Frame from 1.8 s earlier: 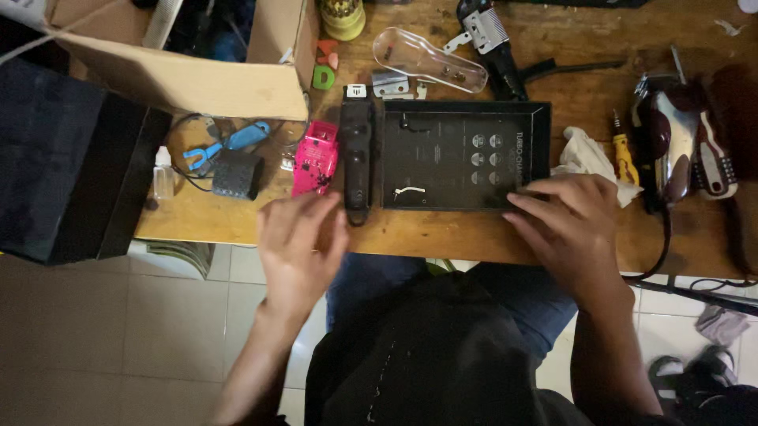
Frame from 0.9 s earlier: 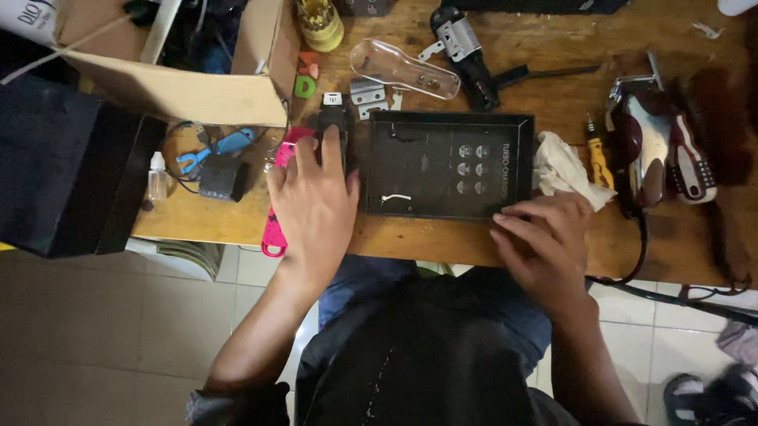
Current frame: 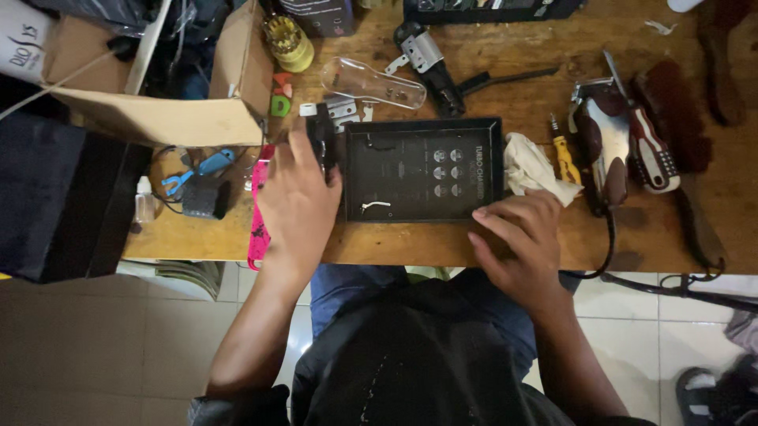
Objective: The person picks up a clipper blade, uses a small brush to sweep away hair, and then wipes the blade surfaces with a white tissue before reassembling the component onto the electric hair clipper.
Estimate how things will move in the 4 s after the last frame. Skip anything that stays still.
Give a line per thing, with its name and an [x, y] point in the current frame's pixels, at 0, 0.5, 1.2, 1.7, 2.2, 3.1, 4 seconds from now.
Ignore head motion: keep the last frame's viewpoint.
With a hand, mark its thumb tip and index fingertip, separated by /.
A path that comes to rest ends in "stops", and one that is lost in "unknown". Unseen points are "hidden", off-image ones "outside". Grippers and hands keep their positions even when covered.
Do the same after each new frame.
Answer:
black cordless hair clipper: [317, 142] [303, 148] [325, 180] [314, 186] [361, 197] [306, 213] [315, 217]
left hand: [336, 168]/[294, 118] [323, 171]/[272, 119] [309, 201]/[302, 137] [322, 212]/[290, 154] [405, 234]/[338, 164] [349, 217]/[317, 193] [342, 221]/[320, 187]
right hand: [472, 232]/[479, 215] [562, 209]/[571, 195] [546, 194]/[557, 173] [553, 186]/[562, 170] [538, 188]/[542, 169] [455, 239]/[447, 212] [428, 231]/[425, 204]

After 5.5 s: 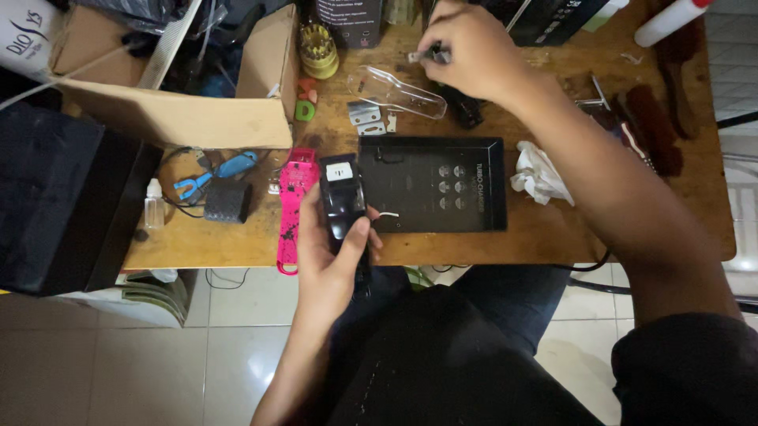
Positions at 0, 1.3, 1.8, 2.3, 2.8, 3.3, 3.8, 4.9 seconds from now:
black cordless hair clipper: [346, 215] [344, 193] [345, 179] [333, 172] [328, 194] stops
small notched metal blade guide: [420, 56] [542, 193] [563, 221] [570, 242] [552, 266] [538, 247] [555, 240] [691, 307]
small black cleaning brush: [521, 100] [521, 100] [521, 100] [521, 100] [521, 100] [521, 100] [490, 100] [628, 317]
left hand: [363, 223]/[329, 178] [375, 192]/[335, 148] [375, 176]/[337, 138] [378, 180]/[355, 140] [504, 296]/[518, 246] [489, 269]/[491, 228] [499, 252]/[503, 217] [591, 295]/[608, 256]
right hand: [425, 70]/[424, 57] [536, 196]/[532, 187] [547, 226]/[544, 211] [542, 245]/[540, 233] [514, 269]/[504, 259] [521, 251]/[510, 237] [520, 97]/[522, 104] [637, 358]/[662, 318]

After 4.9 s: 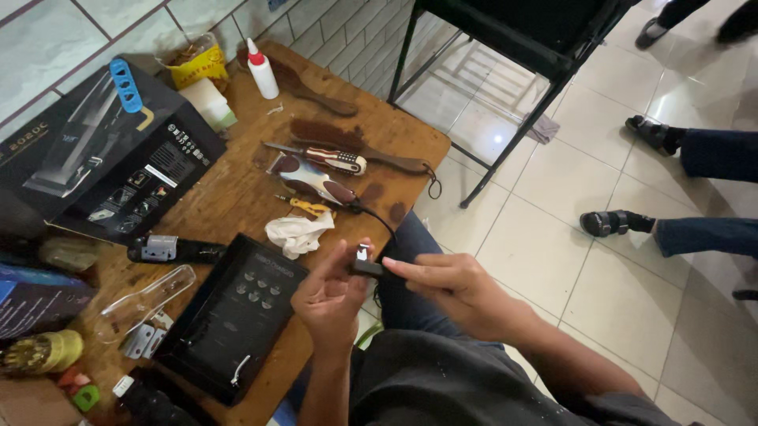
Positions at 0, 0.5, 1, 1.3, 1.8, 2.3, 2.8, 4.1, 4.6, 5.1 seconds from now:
small notched metal blade guide: [362, 254] [360, 272] [346, 278] [337, 286] [301, 306] [289, 326] [274, 337] [267, 324] [284, 304] [267, 326]
small black cleaning brush: [381, 271] [387, 255] [368, 254] [374, 233] [319, 263] [294, 306] [319, 292] [299, 231] [297, 277] [284, 281]
left hand: [363, 275]/[343, 243] [361, 286]/[340, 251] [347, 291]/[320, 255] [340, 301]/[306, 262] [313, 320]/[262, 289] [305, 337]/[244, 307] [305, 347]/[215, 336] [293, 329]/[214, 313] [291, 315]/[225, 300] [290, 334]/[219, 328]
right hand: [417, 284]/[389, 255] [424, 269]/[394, 247] [410, 269]/[374, 248] [405, 255]/[377, 233] [365, 275]/[331, 261] [341, 293]/[299, 293] [353, 278]/[327, 266] [332, 249]/[320, 236] [313, 303]/[311, 298] [303, 310]/[294, 320]

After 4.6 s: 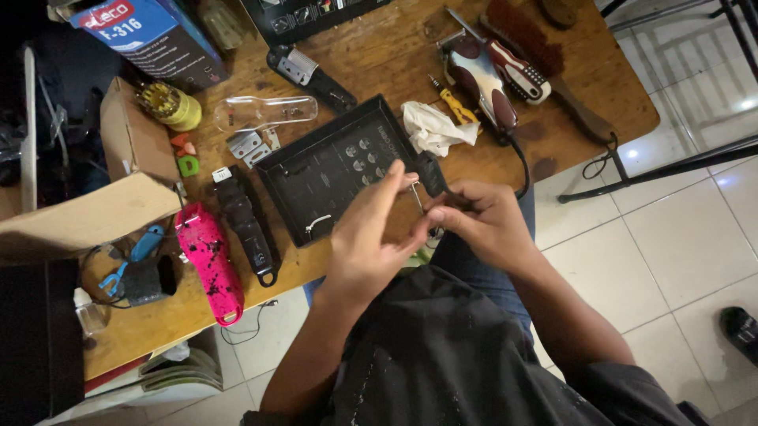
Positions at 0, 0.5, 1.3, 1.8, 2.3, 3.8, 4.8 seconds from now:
small notched metal blade guide: [418, 199] [405, 210] [408, 219] [415, 227] [416, 223] [435, 224] [429, 199]
small black cleaning brush: [436, 182] [439, 178] [442, 197] [438, 215] [436, 195] [499, 152] [455, 133]
left hand: [427, 213]/[397, 162] [416, 229]/[368, 186] [418, 248]/[354, 179] [422, 251]/[373, 186] [417, 242]/[382, 191] [430, 214]/[432, 205] [308, 77]/[297, 46]
right hand: [433, 214]/[431, 208] [434, 215]/[420, 219] [478, 214]/[458, 193] [476, 221]/[456, 203] [427, 231]/[424, 231] [524, 173]/[518, 150] [474, 150]/[467, 131]

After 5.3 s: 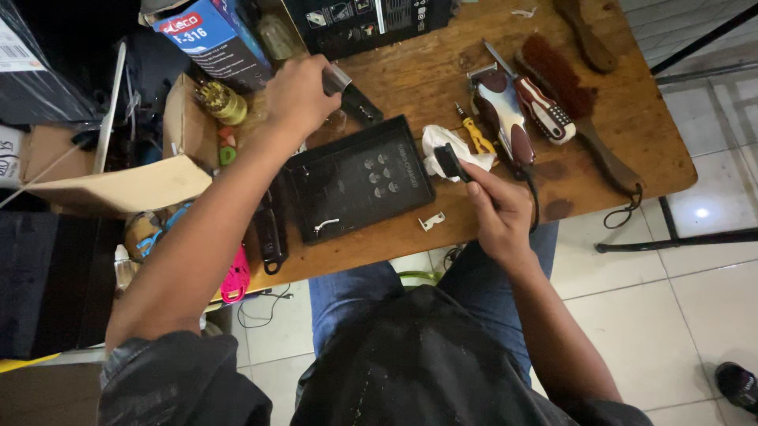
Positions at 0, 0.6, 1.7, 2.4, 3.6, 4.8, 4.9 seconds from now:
small black cleaning brush: [454, 167] [455, 164] [484, 188] [428, 203] [398, 223] [399, 209] [415, 203]
slotted silver clipper blade: [330, 82] [332, 84] [341, 209] [345, 218] [323, 229] [332, 223] [335, 221]
left hand: [337, 96]/[329, 72] [337, 93]/[331, 75] [364, 209]/[383, 176] [374, 229]/[362, 175] [368, 245]/[342, 176] [367, 237]/[343, 180] [372, 235]/[346, 178]
right hand: [471, 183]/[466, 163] [473, 182]/[468, 161] [501, 217]/[489, 189] [446, 233]/[432, 205] [434, 239]/[421, 211] [424, 237]/[412, 210] [436, 233]/[424, 209]

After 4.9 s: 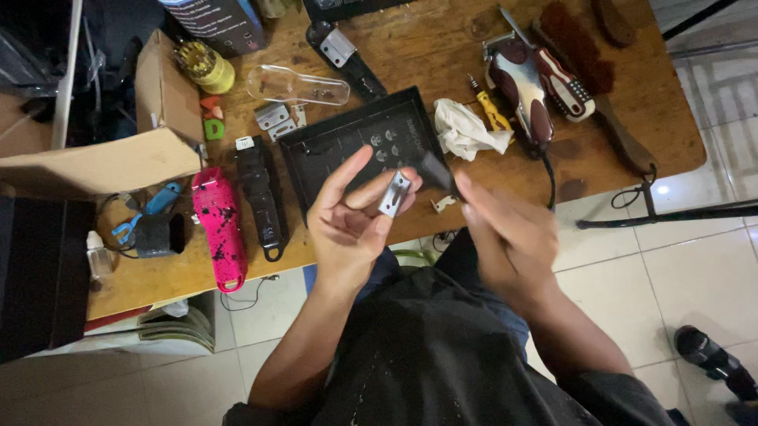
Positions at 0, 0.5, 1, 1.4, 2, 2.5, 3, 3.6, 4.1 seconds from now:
small black cleaning brush: [443, 179] [432, 186] [471, 158] [435, 165] [434, 167] [411, 213] [460, 163] [439, 187] [403, 187]
slotted silver clipper blade: [394, 194] [398, 199] [412, 192] [425, 191] [416, 200] [388, 192] [396, 199] stops
left hand: [394, 214]/[363, 152] [395, 216]/[368, 152] [418, 219]/[374, 153] [425, 207]/[399, 156] [425, 227]/[402, 177] [387, 218]/[372, 168] [390, 219]/[388, 179] [391, 214]/[389, 173] [403, 217]/[382, 176]
right hand: [464, 211]/[455, 185] [455, 215]/[446, 192] [484, 191]/[479, 167] [432, 201]/[434, 194] [435, 201]/[451, 224] [456, 230]/[446, 196] [477, 198]/[465, 175] [468, 214]/[456, 188] [434, 221]/[422, 186]

